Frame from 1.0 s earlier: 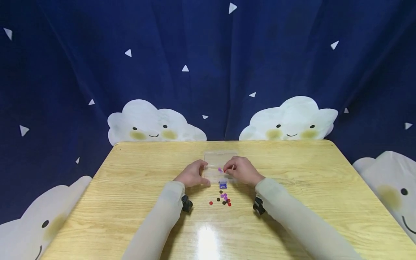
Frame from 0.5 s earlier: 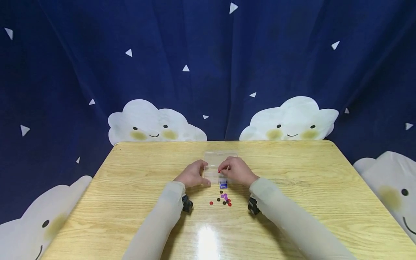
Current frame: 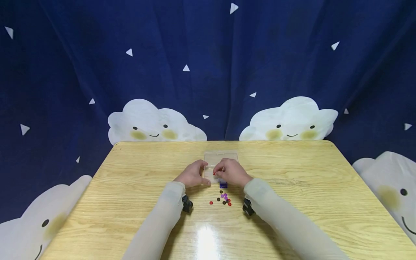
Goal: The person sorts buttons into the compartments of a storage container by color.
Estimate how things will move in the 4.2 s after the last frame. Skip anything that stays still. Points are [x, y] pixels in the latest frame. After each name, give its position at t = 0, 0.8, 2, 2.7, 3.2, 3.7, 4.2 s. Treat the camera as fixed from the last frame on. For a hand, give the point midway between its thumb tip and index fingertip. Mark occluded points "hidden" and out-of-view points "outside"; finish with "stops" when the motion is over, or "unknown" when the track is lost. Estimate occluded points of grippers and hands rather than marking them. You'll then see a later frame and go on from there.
right hand: [217, 174] [217, 174] [220, 171] [224, 181] [228, 194] [228, 201] [228, 201]

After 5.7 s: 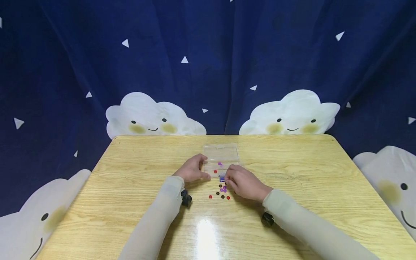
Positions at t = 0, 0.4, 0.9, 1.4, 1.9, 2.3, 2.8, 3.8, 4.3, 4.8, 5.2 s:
black button: hidden hidden [227, 179] [225, 173] [224, 166] [223, 165] [227, 166] [228, 170] stops
right hand: [228, 182] [228, 182] [230, 177] [228, 172] [228, 166] [226, 165] [230, 165] [231, 167] [231, 167] [230, 174] [233, 183]

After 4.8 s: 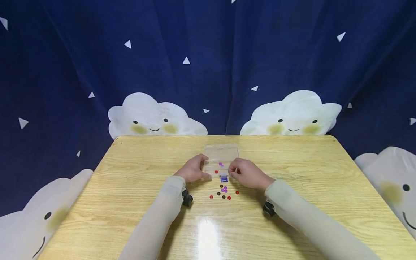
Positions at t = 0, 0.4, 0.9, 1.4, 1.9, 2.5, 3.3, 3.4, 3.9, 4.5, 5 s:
red button: [237, 192] [237, 192] [237, 192] [237, 193] [237, 192] [237, 192] [235, 188] [235, 188] [236, 180] [238, 171] [234, 166]
right hand: [231, 174] [234, 183] [237, 190] [238, 191] [240, 192] [240, 192] [238, 188] [238, 187] [239, 180] [241, 172] [237, 167]

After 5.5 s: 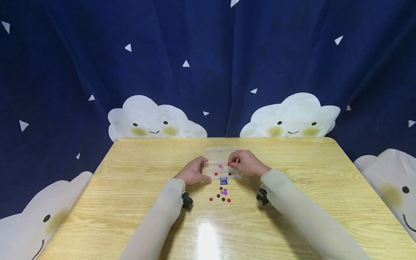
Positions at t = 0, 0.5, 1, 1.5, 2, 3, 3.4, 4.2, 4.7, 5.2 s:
red button: [229, 165] [226, 166] [220, 168] [217, 170] [216, 170] [218, 173] stops
right hand: [232, 165] [228, 166] [223, 168] [219, 170] [218, 170] [218, 171] [222, 169] [222, 187] [221, 193] [220, 195]

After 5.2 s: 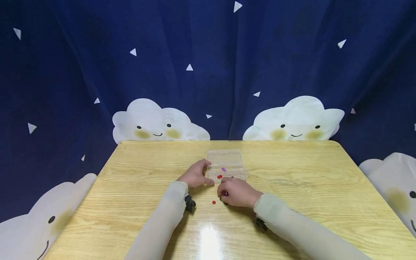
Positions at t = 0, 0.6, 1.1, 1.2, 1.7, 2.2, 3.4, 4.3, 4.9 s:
black button: [221, 199] [220, 199] [221, 198] [221, 198] [220, 198] [219, 196] [226, 177] [232, 170] [233, 173]
right hand: [223, 198] [222, 198] [223, 198] [223, 198] [222, 198] [221, 196] [228, 178] [234, 169] [235, 172]

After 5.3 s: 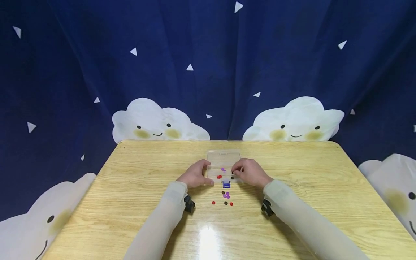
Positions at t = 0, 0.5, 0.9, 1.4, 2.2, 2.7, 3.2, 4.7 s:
right hand: [235, 172] [235, 173] [235, 174] [234, 173] [230, 186] [231, 192] [230, 194] [233, 195]

